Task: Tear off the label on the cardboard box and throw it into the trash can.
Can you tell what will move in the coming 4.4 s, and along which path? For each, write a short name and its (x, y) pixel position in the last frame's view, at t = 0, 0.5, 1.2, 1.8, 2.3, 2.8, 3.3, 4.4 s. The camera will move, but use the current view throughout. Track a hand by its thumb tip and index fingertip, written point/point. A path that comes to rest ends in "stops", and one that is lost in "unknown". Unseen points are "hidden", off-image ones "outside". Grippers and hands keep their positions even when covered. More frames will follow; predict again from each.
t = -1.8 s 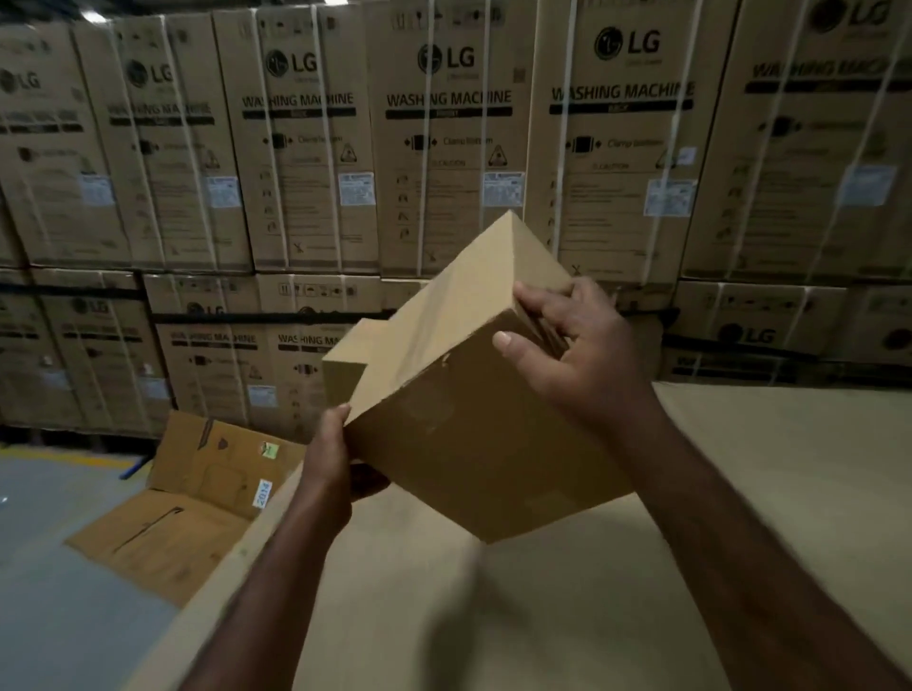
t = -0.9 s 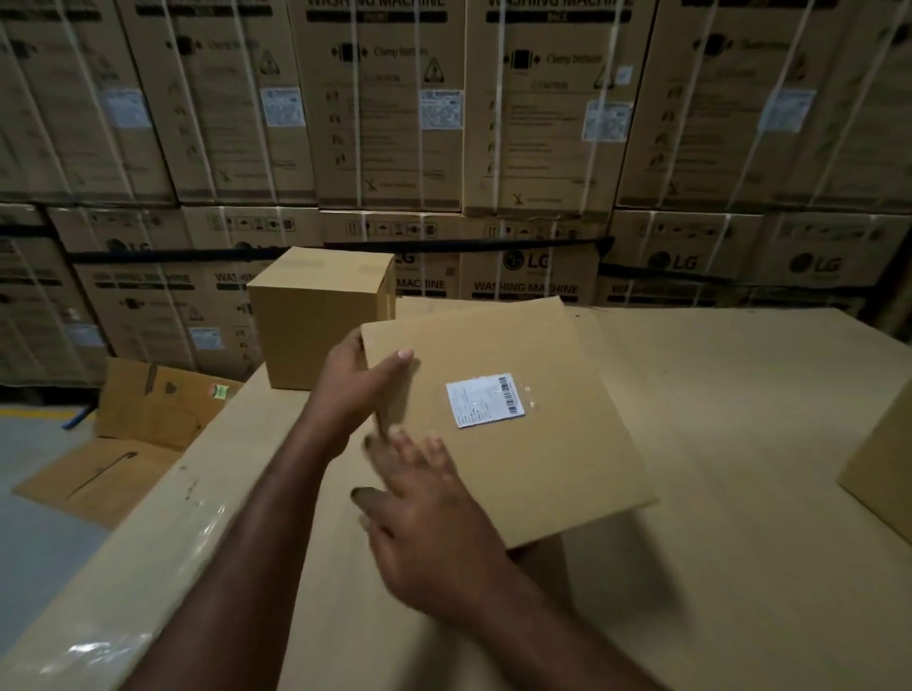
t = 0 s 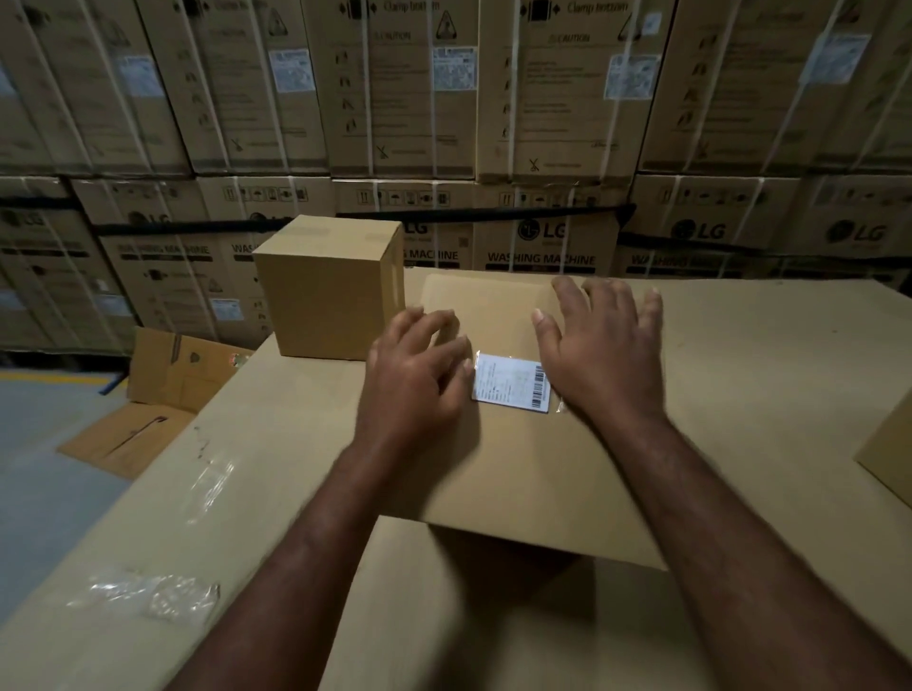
brown cardboard box: (520, 427) (540, 422) (545, 420) (541, 406) (531, 445) stops
white barcode label: (512, 382) (515, 372) (527, 364) (519, 330) (525, 310) (532, 304) (534, 301) (495, 286)
left hand: (466, 367)/(465, 350) (473, 355)/(474, 354) (512, 352)/(488, 336) (499, 308)/(492, 291) (508, 298)/(503, 300) (515, 295)/(509, 300) (517, 291)/(514, 298) (476, 275)/(470, 289)
right hand: (545, 316)/(567, 283) (549, 311)/(572, 279) (576, 288)/(567, 296) (579, 298)/(552, 321) (548, 333)/(554, 337) (557, 312)/(569, 324) (559, 311)/(581, 325) (461, 367)/(479, 333)

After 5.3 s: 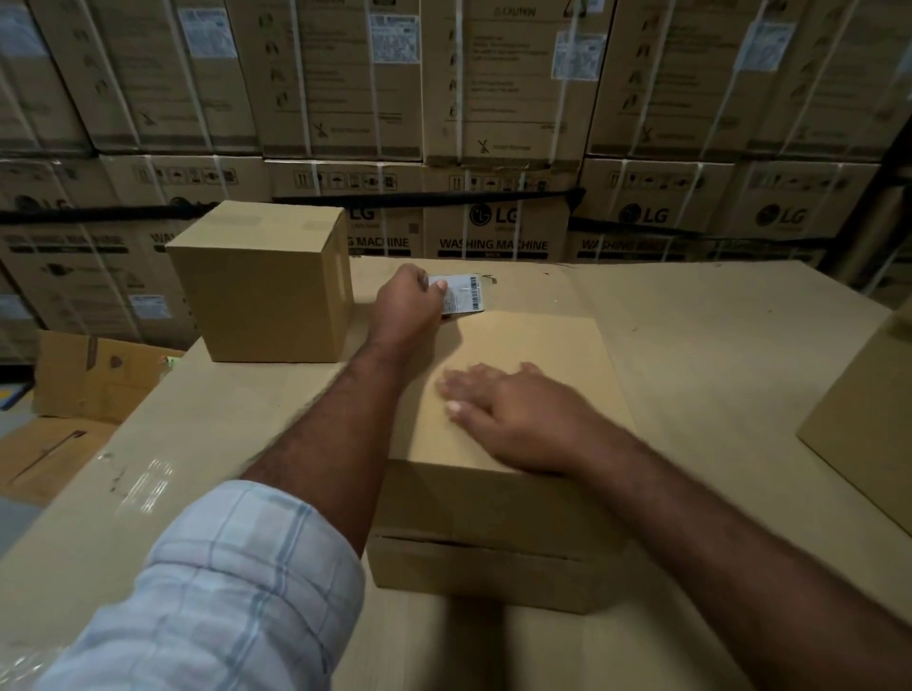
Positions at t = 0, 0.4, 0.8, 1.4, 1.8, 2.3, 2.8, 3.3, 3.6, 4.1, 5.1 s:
brown cardboard box: (499, 463) (499, 463) (499, 463) (499, 463) (505, 466) (554, 456) outside hidden outside outside outside
white barcode label: (455, 295) (452, 293) (452, 293) (452, 290) (456, 271) (505, 344) (911, 129) outside outside outside outside
left hand: (437, 280)/(428, 290) (434, 277)/(426, 287) (436, 278)/(425, 290) (431, 277)/(424, 288) (427, 272)/(429, 284) (477, 314)/(479, 328) (862, 76)/(865, 99) outside outside outside outside
right hand: (451, 401)/(436, 374) (435, 404)/(420, 379) (423, 397)/(416, 372) (432, 407)/(426, 369) (592, 352)/(625, 372) (659, 372)/(672, 396) outside unknown

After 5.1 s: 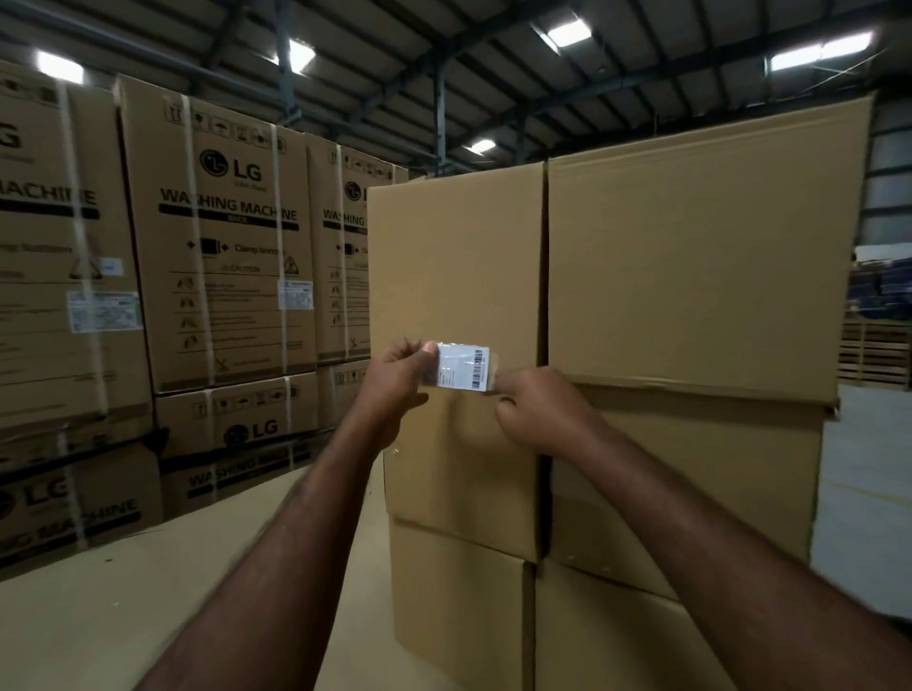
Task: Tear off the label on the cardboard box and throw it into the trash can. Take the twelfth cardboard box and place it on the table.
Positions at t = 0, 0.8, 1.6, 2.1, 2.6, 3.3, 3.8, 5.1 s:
white barcode label: (459, 366) (731, 545) outside hidden hidden hidden hidden hidden
left hand: (432, 345)/(439, 357) (685, 527)/(685, 518) outside outside outside outside outside unknown
right hand: (508, 400)/(482, 388) (765, 541)/(759, 533) outside outside outside (792, 622)/(798, 667) outside outside

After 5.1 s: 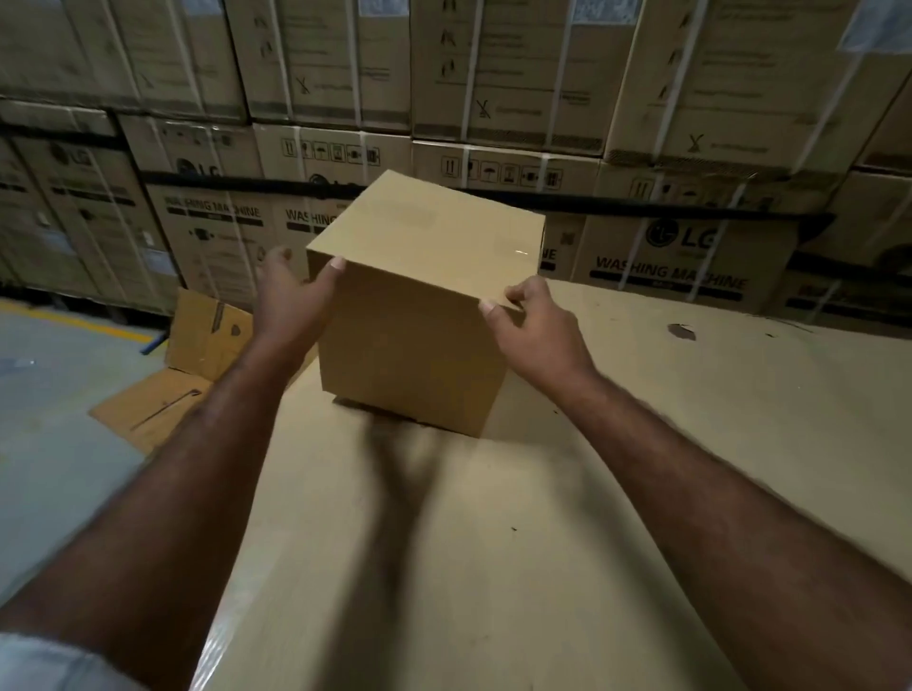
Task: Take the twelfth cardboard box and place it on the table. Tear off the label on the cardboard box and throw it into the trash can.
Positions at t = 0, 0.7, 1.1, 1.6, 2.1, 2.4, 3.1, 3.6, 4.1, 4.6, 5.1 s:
brown cardboard box: (425, 306) outside outside hidden outside outside outside stops
left hand: (335, 257)/(290, 248) (681, 624)/(600, 608) outside unknown
right hand: (486, 299)/(507, 293) outside outside unknown

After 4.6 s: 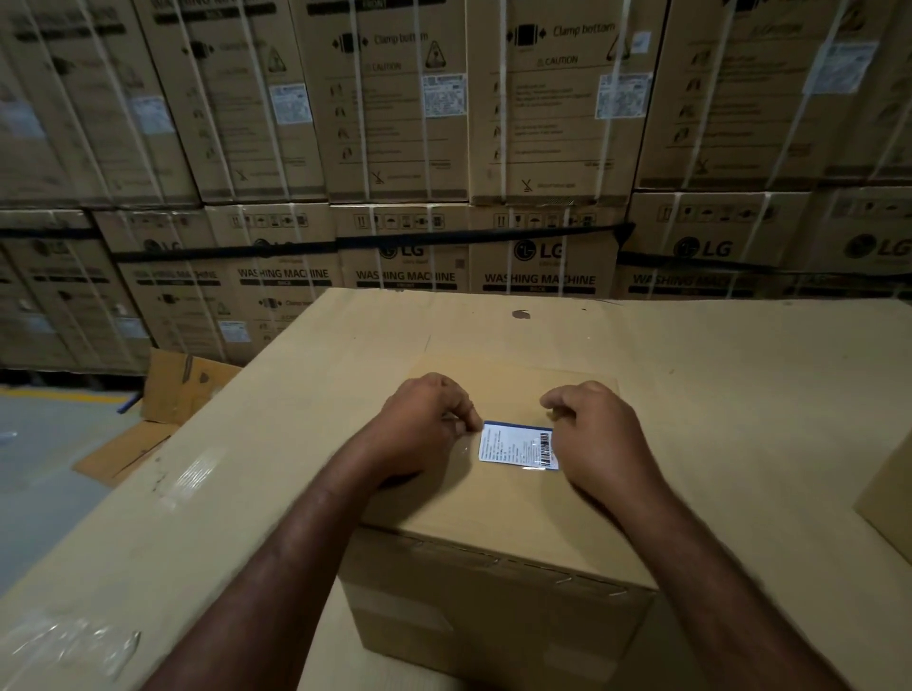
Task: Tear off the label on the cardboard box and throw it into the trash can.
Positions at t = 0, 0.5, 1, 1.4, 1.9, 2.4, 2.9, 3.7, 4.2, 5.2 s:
brown cardboard box: (499, 527) (499, 527) (499, 527) (504, 533) (534, 514) (575, 576) (563, 582) stops
barcode label with blue stripe: (519, 446) (519, 446) (519, 446) (519, 446) (519, 446) (519, 446) (519, 446) (519, 446) (519, 446) (553, 484)
left hand: (461, 424)/(479, 432) (547, 461)/(548, 417) (546, 461)/(545, 417) (552, 477)/(537, 415) (502, 401)/(462, 389) (510, 416)/(489, 416) (554, 413)/(558, 395) (545, 415)/(562, 409) (549, 419)/(564, 411) (577, 437)/(580, 407)
right hand: (572, 418)/(544, 400) (596, 430)/(563, 432) (598, 448)/(566, 457) (579, 461)/(588, 422) (598, 449)/(623, 425) (631, 442)/(609, 438) (629, 437)/(595, 420) (599, 429)/(610, 460) (595, 419)/(581, 426) (589, 419)/(584, 392)

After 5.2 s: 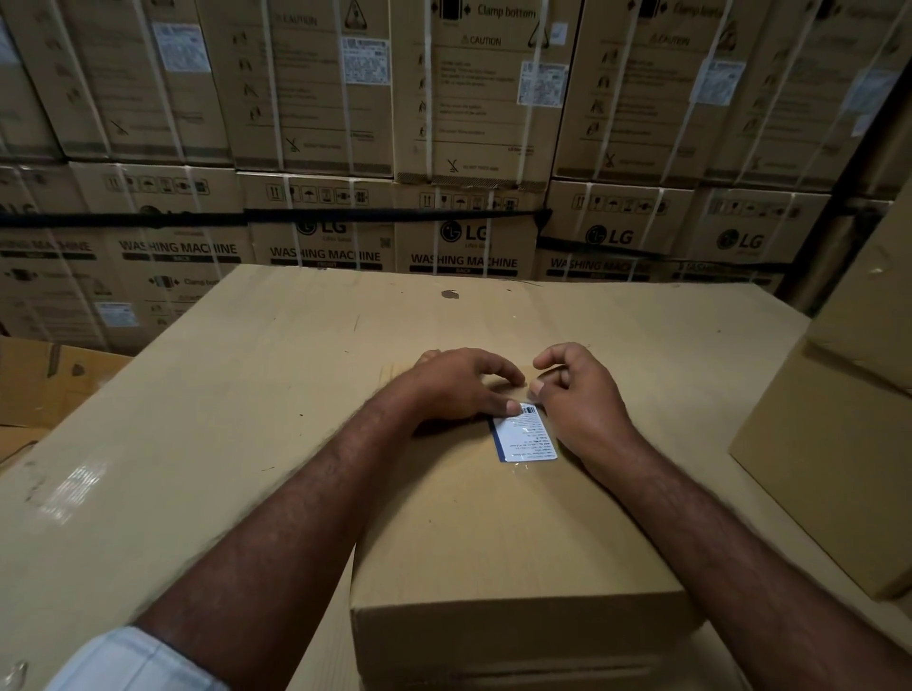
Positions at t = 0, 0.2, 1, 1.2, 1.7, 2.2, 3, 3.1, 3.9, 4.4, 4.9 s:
barcode label with blue stripe: (523, 433) (523, 433) (524, 431) (524, 431) (519, 429) (523, 425) (529, 418) (530, 419) (496, 306) (493, 319) (494, 322)
left hand: (522, 401)/(522, 374) (521, 401)/(520, 383) (521, 400)/(508, 397) (520, 401)/(507, 401) (521, 402)/(512, 402) (522, 379)/(518, 385) (531, 446)/(524, 426) (540, 456)/(533, 427) (512, 350)/(504, 329) (498, 351)/(497, 342) (498, 353)/(493, 345)
right hand: (534, 383)/(529, 358) (534, 382)/(531, 359) (543, 379)/(548, 365) (540, 378)/(546, 360) (516, 425)/(548, 394) (510, 423)/(523, 417) (527, 415)/(537, 406) (530, 415)/(542, 405) (534, 455)/(545, 450) (502, 419)/(526, 419) (526, 498)/(516, 452)

